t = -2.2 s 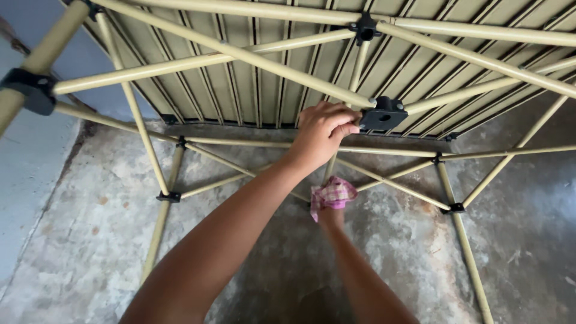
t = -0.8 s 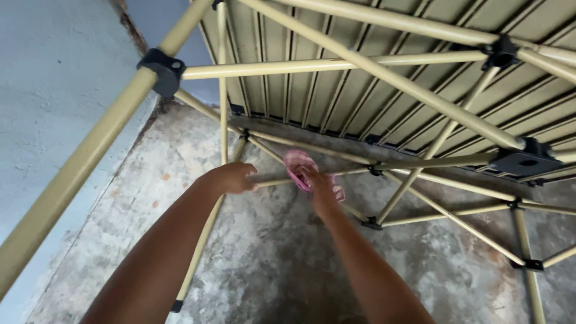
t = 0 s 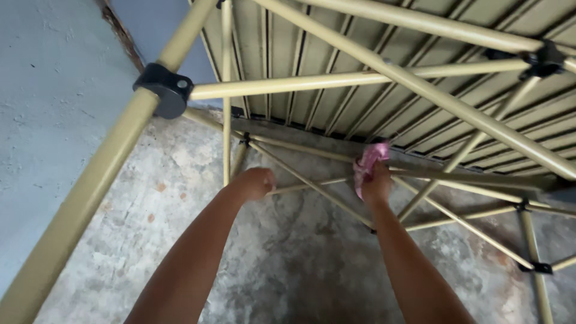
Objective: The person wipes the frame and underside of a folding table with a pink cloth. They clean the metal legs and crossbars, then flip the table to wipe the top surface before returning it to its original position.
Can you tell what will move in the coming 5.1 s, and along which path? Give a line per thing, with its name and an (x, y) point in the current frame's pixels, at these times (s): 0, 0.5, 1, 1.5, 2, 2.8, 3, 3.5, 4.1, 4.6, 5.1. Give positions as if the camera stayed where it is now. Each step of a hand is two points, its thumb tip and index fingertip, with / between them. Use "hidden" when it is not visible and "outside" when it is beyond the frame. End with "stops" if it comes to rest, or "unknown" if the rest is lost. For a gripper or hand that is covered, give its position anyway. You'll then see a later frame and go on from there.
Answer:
pink checkered cloth: (369, 165) (251, 140) (255, 203) outside outside outside outside outside outside outside hidden
olive slatted folding table: (432, 99) (432, 99) (432, 99) (432, 99) (432, 99) (434, 95) (432, 93) (433, 92) (505, 66) outside outside
left hand: (272, 189)/(270, 185) (258, 201)/(251, 205) (266, 199)/(262, 204) (407, 204)/(404, 181) outside (394, 33)/(393, 34) (415, 30)/(410, 29) (425, 33)/(411, 33) outside outside unknown
right hand: (366, 171)/(371, 156) (262, 157)/(254, 141) (270, 200)/(263, 190) outside outside outside outside outside outside unknown

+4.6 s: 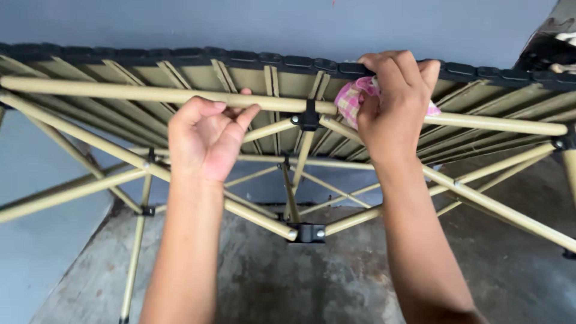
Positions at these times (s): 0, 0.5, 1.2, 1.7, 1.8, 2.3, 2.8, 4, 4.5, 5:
pink checkered cloth: (356, 99) (306, 143) outside outside outside outside outside hidden hidden hidden
olive slatted folding table: (297, 121) (245, 126) (179, 246) (252, 298) (253, 300) outside (251, 296) outside outside outside
left hand: (214, 105)/(214, 102) (95, 166)/(93, 155) outside outside outside outside outside outside outside outside
right hand: (383, 100)/(365, 70) (352, 142)/(320, 94) outside outside outside outside outside unknown

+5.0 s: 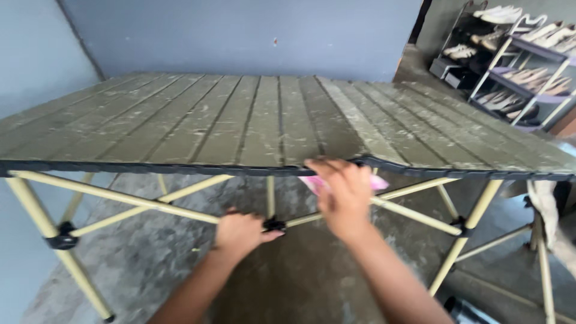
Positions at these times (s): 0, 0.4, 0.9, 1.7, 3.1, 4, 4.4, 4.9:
pink checkered cloth: (315, 184) (319, 229) (303, 216) (292, 219) (230, 247) (295, 238) (403, 212) (524, 307)
olive slatted folding table: (284, 117) (256, 124) (244, 122) (200, 128) (131, 160) (153, 155) (237, 151) (290, 154)
left hand: (281, 236)/(255, 227) (287, 254)/(270, 237) (261, 239)/(260, 223) outside outside/(46, 323) outside/(189, 315) outside/(325, 317) outside/(456, 317)
right hand: (321, 182)/(312, 163) (328, 217)/(318, 204) (315, 212)/(307, 191) (307, 207)/(320, 196) (232, 195)/(227, 197) (286, 185)/(279, 186) (393, 165)/(369, 173) (475, 271)/(467, 259)

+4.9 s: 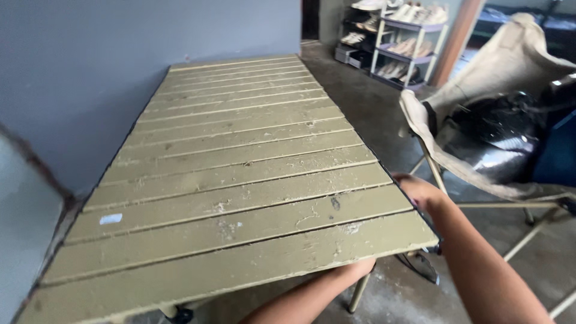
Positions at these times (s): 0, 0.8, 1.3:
pink checkered cloth: (417, 202) (410, 257) (416, 241)
olive slatted folding table: (239, 144) (275, 137) (284, 151)
left hand: (380, 231)/(376, 218) (389, 221)/(383, 210) (359, 261)/(359, 235)
right hand: (385, 191)/(381, 187) (395, 235)/(385, 218) (405, 209)/(397, 202)

